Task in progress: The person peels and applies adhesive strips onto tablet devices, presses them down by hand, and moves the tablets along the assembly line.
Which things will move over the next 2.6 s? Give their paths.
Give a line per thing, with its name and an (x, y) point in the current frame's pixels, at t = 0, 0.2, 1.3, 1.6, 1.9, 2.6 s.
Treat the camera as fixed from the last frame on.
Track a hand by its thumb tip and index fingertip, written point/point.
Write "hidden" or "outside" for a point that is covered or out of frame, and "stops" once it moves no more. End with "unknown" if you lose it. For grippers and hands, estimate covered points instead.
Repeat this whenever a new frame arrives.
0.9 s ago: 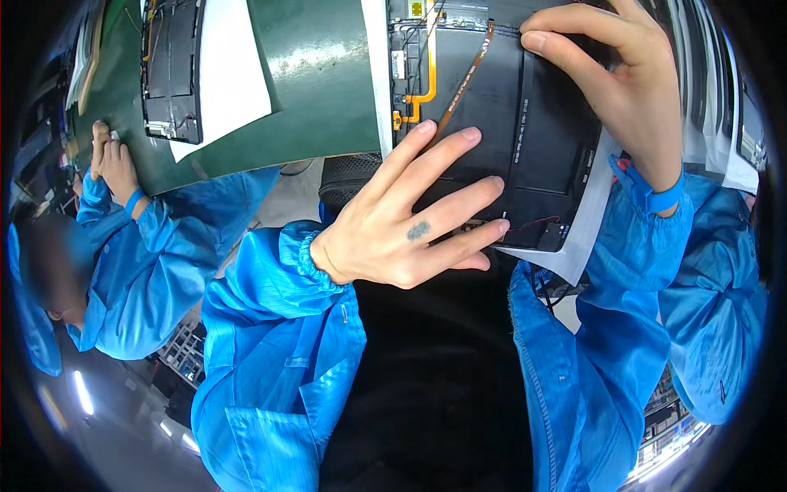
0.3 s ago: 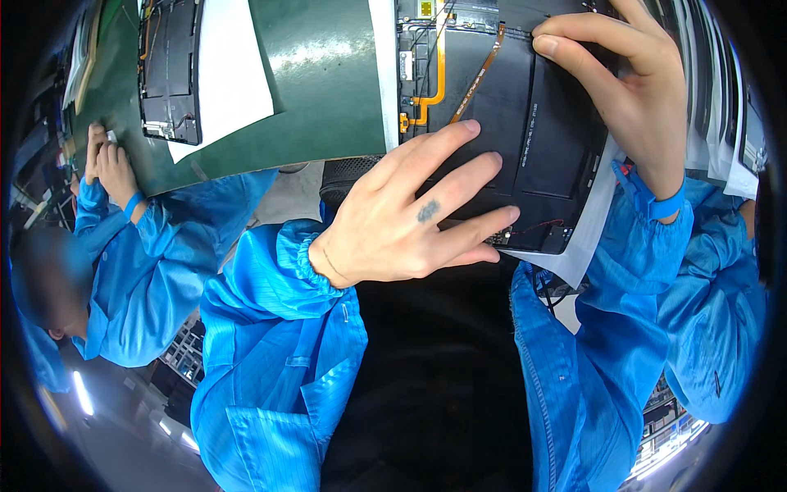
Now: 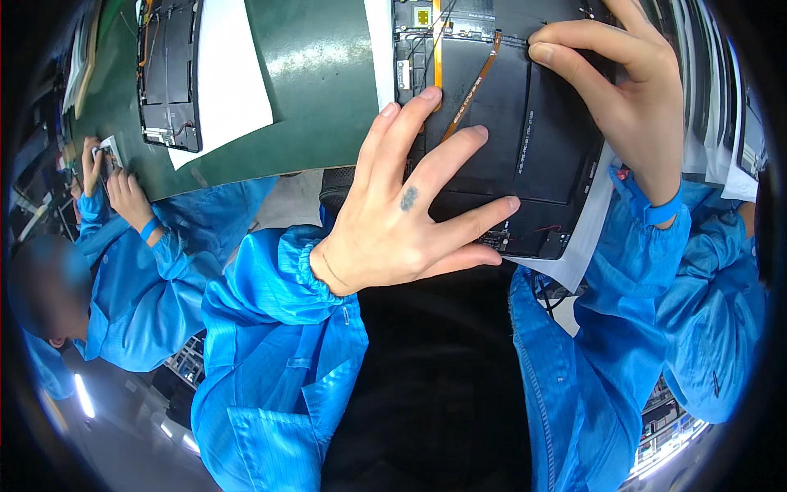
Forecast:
black open tablet on white protective sheet: (498, 113) (503, 118) (494, 107) (492, 108) (498, 104) (497, 134)
left hand: (485, 266)/(500, 206) (489, 267)/(504, 204) (492, 192)/(512, 143) (494, 170)/(516, 122) (495, 119)/(510, 71) (430, 195)/(430, 211)
right hand: (549, 58)/(552, 37) (554, 63)/(555, 43) (543, 66)/(546, 41) (542, 63)/(547, 41) (548, 42)/(546, 1) (684, 169)/(709, 166)

